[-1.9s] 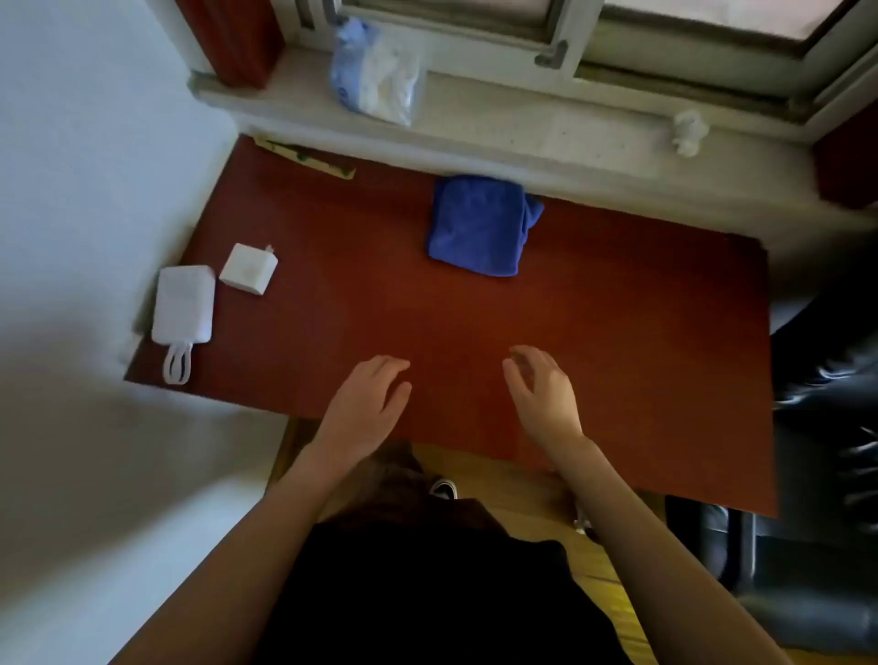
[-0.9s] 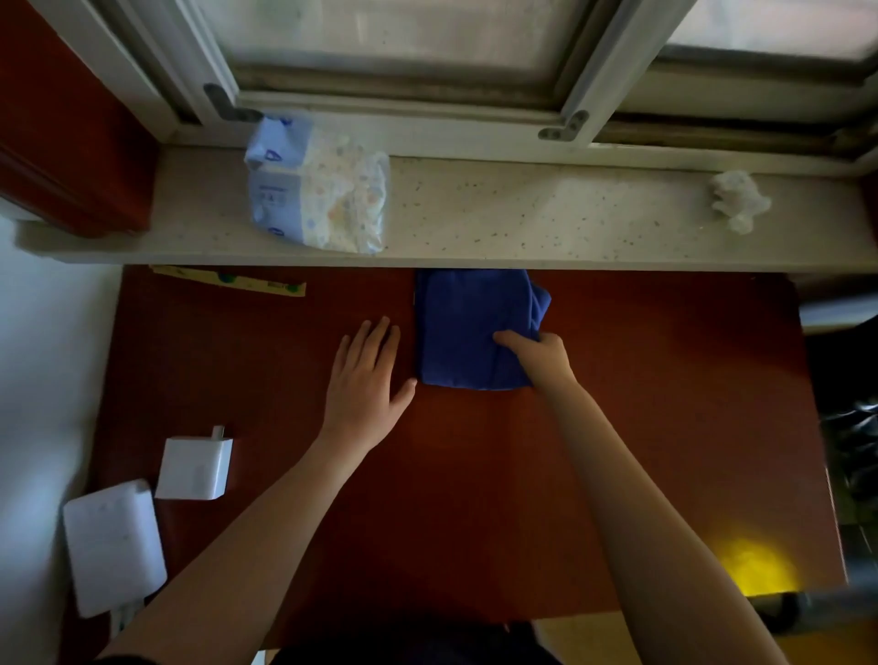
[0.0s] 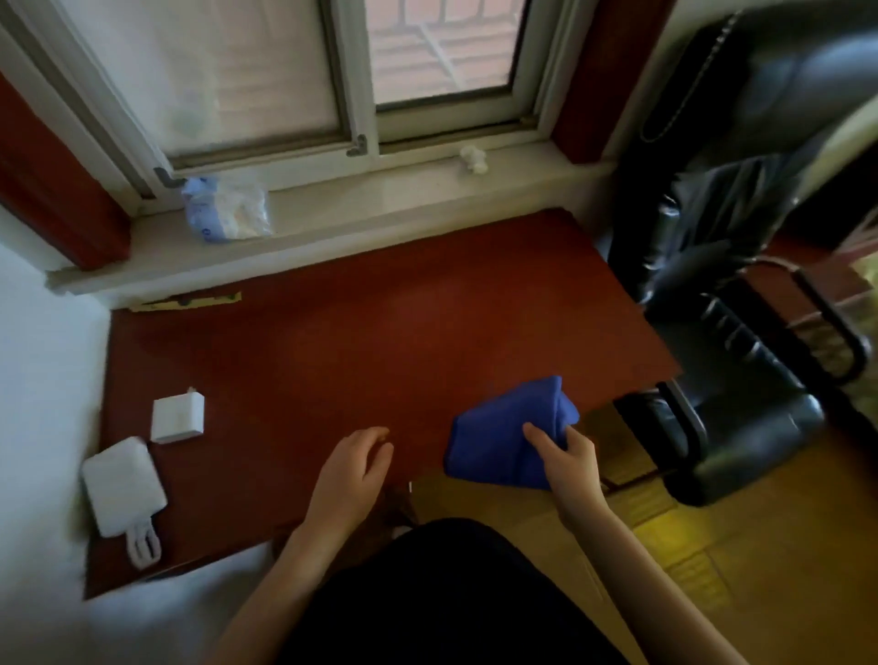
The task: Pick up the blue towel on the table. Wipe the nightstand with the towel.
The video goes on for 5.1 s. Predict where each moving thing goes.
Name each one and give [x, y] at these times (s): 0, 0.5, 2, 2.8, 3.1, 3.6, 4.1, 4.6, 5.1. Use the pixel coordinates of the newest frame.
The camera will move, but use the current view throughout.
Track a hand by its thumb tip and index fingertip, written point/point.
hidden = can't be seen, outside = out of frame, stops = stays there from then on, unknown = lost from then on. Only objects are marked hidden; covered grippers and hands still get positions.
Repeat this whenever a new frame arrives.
blue towel: [509, 435] outside outside outside outside outside outside [779, 257] [762, 257]
left hand: [390, 440]/[390, 423] [639, 554]/[634, 547] outside outside outside outside [842, 231]/[819, 233] [754, 274]/[729, 275] [747, 281]/[727, 279]
right hand: [525, 426]/[532, 444] outside outside outside outside outside outside [798, 280]/[783, 266] [761, 268]/[744, 256]

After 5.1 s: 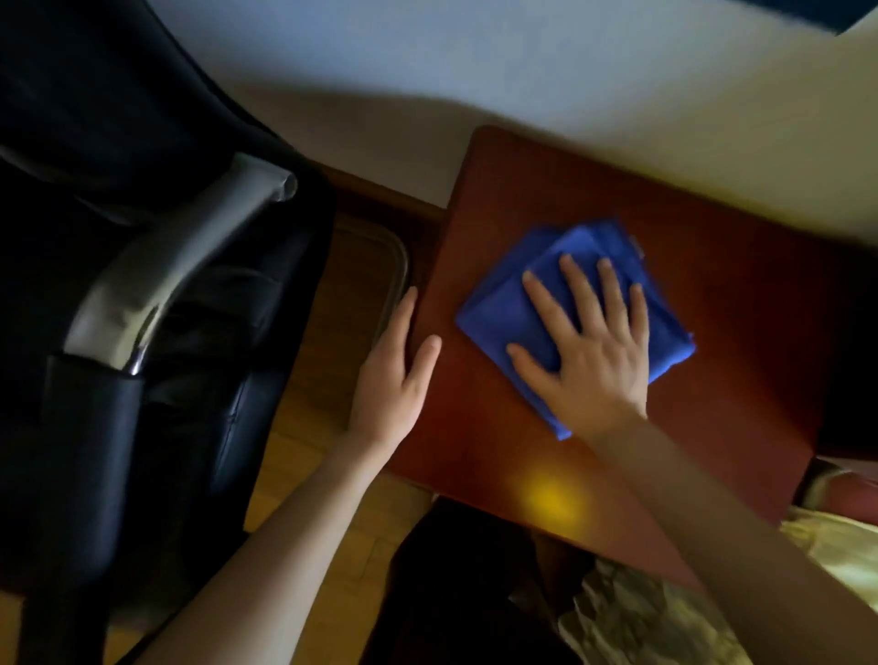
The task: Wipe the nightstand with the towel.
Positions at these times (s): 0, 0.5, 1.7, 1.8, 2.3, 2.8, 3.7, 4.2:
blue towel: [573, 318] [557, 224] [564, 252] [645, 289] [733, 439] [620, 355] [511, 382] [542, 343]
left hand: [433, 334]/[410, 287] [437, 334]/[420, 286] [436, 335]/[418, 288] [437, 335]/[418, 288] [437, 336]/[419, 287] [433, 336]/[415, 286] [410, 326]/[420, 290] [419, 340]/[410, 297]
right hand: [515, 339]/[534, 274] [512, 249]/[529, 188] [518, 282]/[534, 215] [593, 310]/[617, 250] [679, 451]/[717, 399] [556, 363]/[591, 306] [454, 405]/[469, 344] [487, 355]/[512, 300]

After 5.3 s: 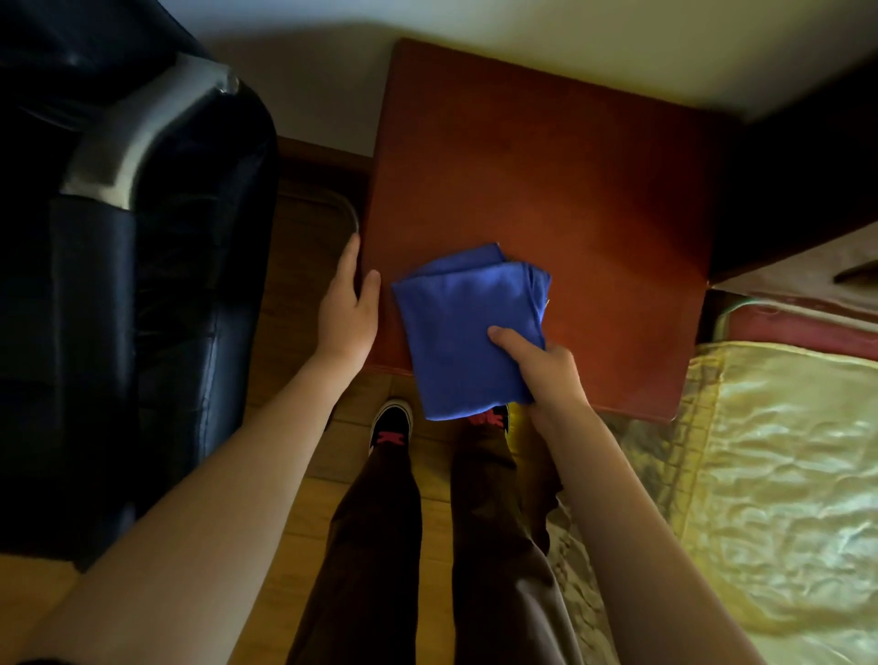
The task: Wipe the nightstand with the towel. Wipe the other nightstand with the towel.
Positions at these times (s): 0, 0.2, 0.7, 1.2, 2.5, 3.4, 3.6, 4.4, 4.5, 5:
blue towel: [471, 332] [490, 342] hidden hidden hidden outside outside outside outside outside
left hand: [371, 269]/[353, 235] [344, 296]/[343, 267] unknown
right hand: [489, 329]/[501, 341] [497, 316]/[512, 322] unknown

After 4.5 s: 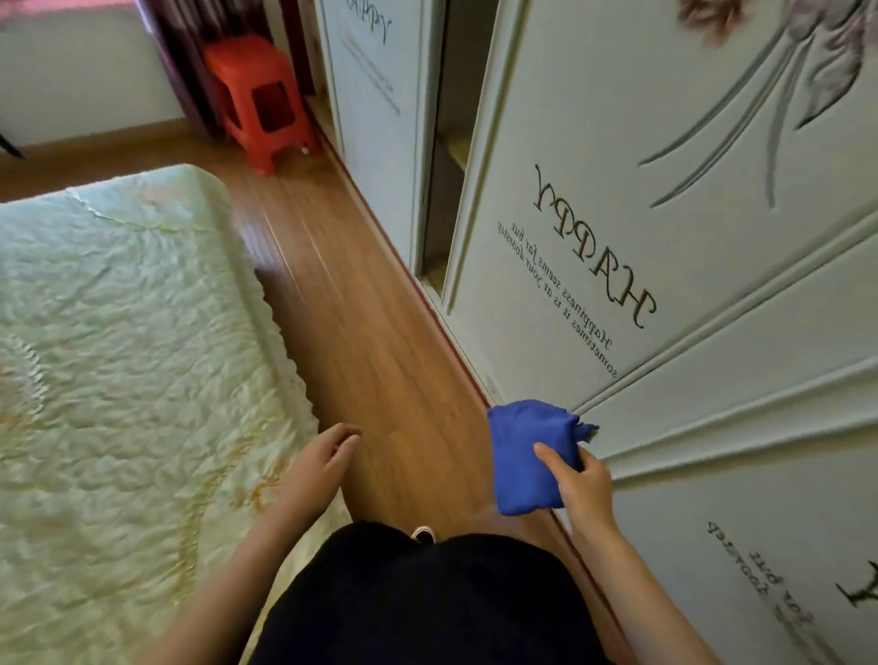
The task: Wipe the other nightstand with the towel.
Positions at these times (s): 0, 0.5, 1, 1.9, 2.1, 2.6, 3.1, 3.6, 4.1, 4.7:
blue towel: [534, 454] [505, 264] [378, 162] [284, 17] outside outside outside outside outside outside
left hand: [356, 437]/[366, 433] [374, 293]/[380, 296] [278, 224]/[286, 226] [195, 45]/[201, 45] [164, 27]/[172, 37] outside outside outside outside outside
right hand: [535, 446]/[543, 448] [499, 259]/[504, 258] [375, 155]/[378, 157] [281, 10]/[285, 15] outside outside outside outside outside outside

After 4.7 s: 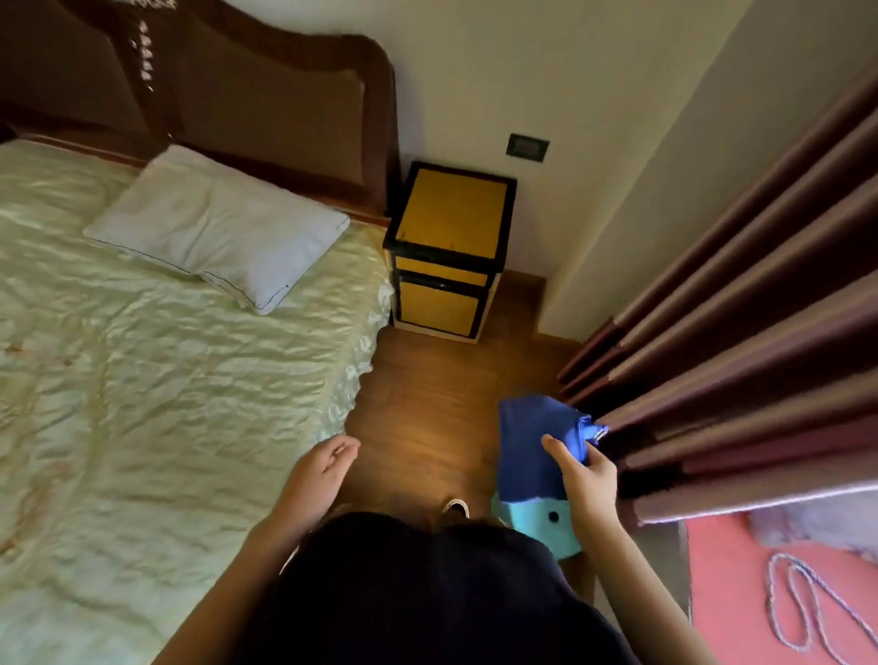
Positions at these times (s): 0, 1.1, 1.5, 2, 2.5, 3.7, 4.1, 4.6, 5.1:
blue towel: [540, 447] [471, 180] [456, 221] [459, 221] [431, 197] [432, 207] [445, 174] [451, 232] [462, 185]
left hand: [356, 450]/[367, 451] [399, 190]/[396, 194] [397, 214]/[394, 231] stops
right hand: [544, 440]/[549, 446] [470, 175]/[477, 174] [460, 221]/[462, 223] [434, 227]/[442, 216] [407, 204]/[405, 193] [409, 208]/[411, 197] [422, 170]/[428, 161] [427, 236]/[432, 222] [439, 183]/[446, 172]

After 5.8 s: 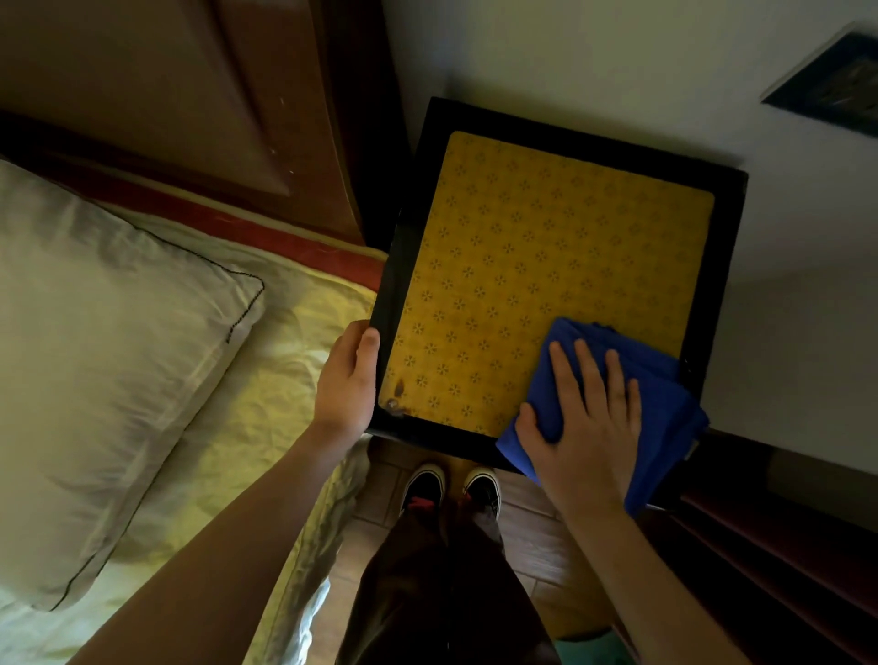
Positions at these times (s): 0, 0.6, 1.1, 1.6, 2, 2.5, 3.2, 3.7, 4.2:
blue towel: [604, 411] [663, 198] [640, 433] [675, 336] [706, 225] [689, 286] [635, 439] [634, 476] hidden
left hand: [373, 330]/[388, 343] [371, 331]/[392, 336] [370, 330]/[389, 342] [373, 332]/[391, 342] [370, 330]/[393, 339] [369, 333]/[384, 351] [374, 335]/[385, 333] [370, 404]/[362, 383] unknown
right hand: [530, 404]/[562, 350] [594, 176]/[627, 130] [570, 422]/[604, 372] [606, 322]/[640, 272] [642, 211]/[669, 161] [636, 270]/[657, 225] [639, 430]/[682, 390] [654, 499]/[674, 517] unknown

